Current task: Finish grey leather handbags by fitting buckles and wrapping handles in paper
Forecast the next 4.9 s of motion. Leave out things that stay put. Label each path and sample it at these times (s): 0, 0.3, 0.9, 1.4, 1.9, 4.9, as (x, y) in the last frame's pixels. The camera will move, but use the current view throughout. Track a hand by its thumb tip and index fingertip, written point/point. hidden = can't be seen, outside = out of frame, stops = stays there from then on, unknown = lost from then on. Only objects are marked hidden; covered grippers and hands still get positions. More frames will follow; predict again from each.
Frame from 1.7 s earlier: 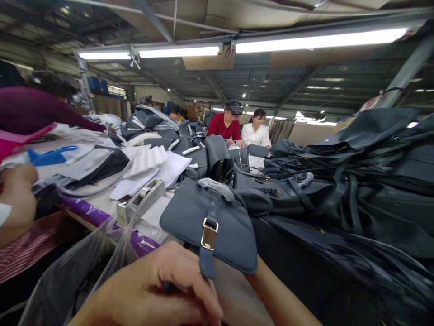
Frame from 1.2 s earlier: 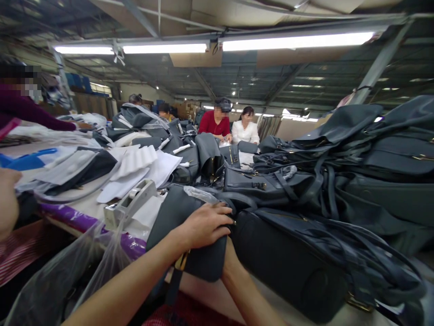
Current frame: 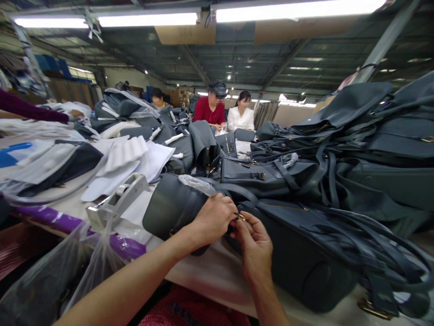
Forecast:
grey leather handbag: (182, 210) (182, 212) (179, 214) (180, 214) (179, 214) (175, 223)
left hand: (236, 216)/(235, 222) (234, 217)/(236, 225) (229, 222)/(233, 230) (232, 216)/(236, 226) (233, 219)/(237, 227) (204, 235)/(208, 243)
right hand: (239, 220)/(241, 215) (247, 225)/(243, 222) (240, 226)/(238, 233) (250, 250)/(255, 263) (247, 227)/(251, 238) (202, 268)/(205, 267)

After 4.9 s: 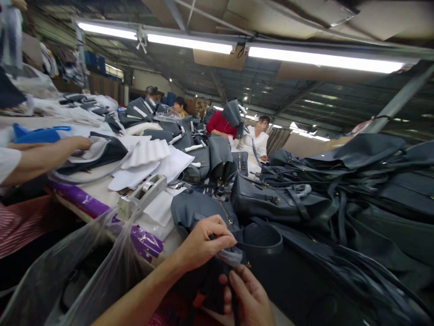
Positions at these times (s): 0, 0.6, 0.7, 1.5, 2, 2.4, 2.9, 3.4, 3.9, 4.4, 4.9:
grey leather handbag: (205, 226) (211, 240) (211, 241) (213, 243) stops
left hand: (235, 243)/(237, 250) (239, 306)/(241, 313) (229, 313)/(239, 319) outside/(205, 323) (212, 325)/(207, 320) outside/(208, 317) outside/(210, 322) outside/(212, 324) outside/(209, 324) (214, 324)/(210, 325) outside/(205, 320)
right hand: (227, 272)/(225, 274) (226, 306)/(219, 318) outside (220, 319)/(224, 303) (226, 315)/(223, 303) (233, 320)/outside (236, 308)/(231, 317) unknown

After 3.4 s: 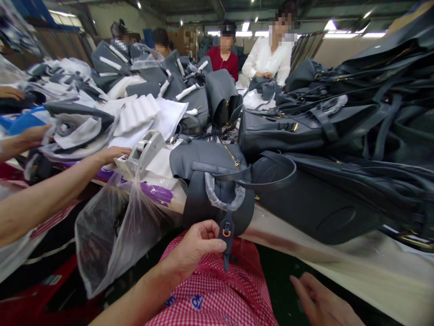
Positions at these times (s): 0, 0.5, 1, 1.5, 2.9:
left hand: (226, 248)/(219, 241) (226, 248)/(215, 242) (222, 240)/(218, 242) (224, 243)/(213, 239) (223, 244)/(216, 233)

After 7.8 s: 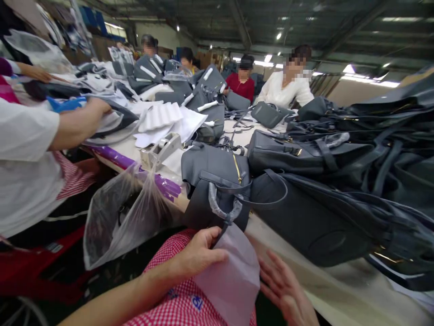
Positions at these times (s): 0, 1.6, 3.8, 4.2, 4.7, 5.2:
white tissue paper sheet: (231, 273) (213, 267) (219, 258) (213, 243) (206, 247) (210, 245)
right hand: (268, 287)/(262, 256) (223, 263)/(227, 240) (241, 296)/(238, 265) (219, 227)/(218, 228) (221, 227)/(223, 223) (223, 223)/(223, 221)

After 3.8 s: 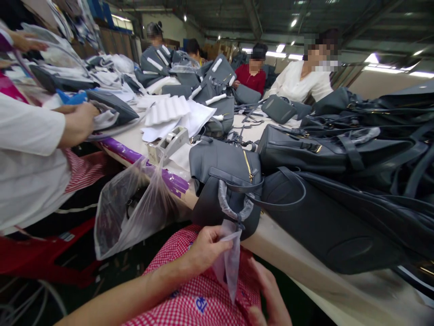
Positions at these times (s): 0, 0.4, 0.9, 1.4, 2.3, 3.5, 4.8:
white tissue paper sheet: (229, 258) (223, 242) (215, 246) (219, 244) (225, 245) (225, 247) hidden
left hand: (236, 243)/(234, 246) (228, 232)/(226, 236) (217, 246)/(214, 241) (211, 251)/(222, 253) (214, 258)/(212, 263) (232, 235)/(226, 238) unknown
right hand: (253, 299)/(249, 265) (229, 226)/(228, 226) (231, 225)/(233, 221) (233, 221)/(233, 219) (234, 221)/(236, 219) (238, 227)/(233, 222) outside

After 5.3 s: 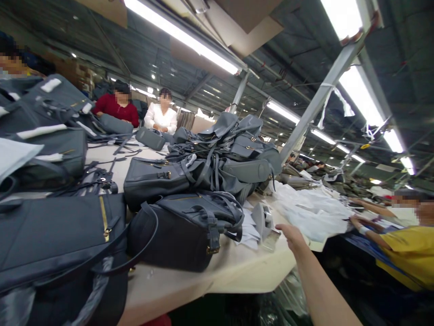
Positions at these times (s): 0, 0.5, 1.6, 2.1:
grey leather handbag: hidden (49, 272) (43, 286) (44, 285)
piece of clear tape: (248, 260) (198, 306) outside outside

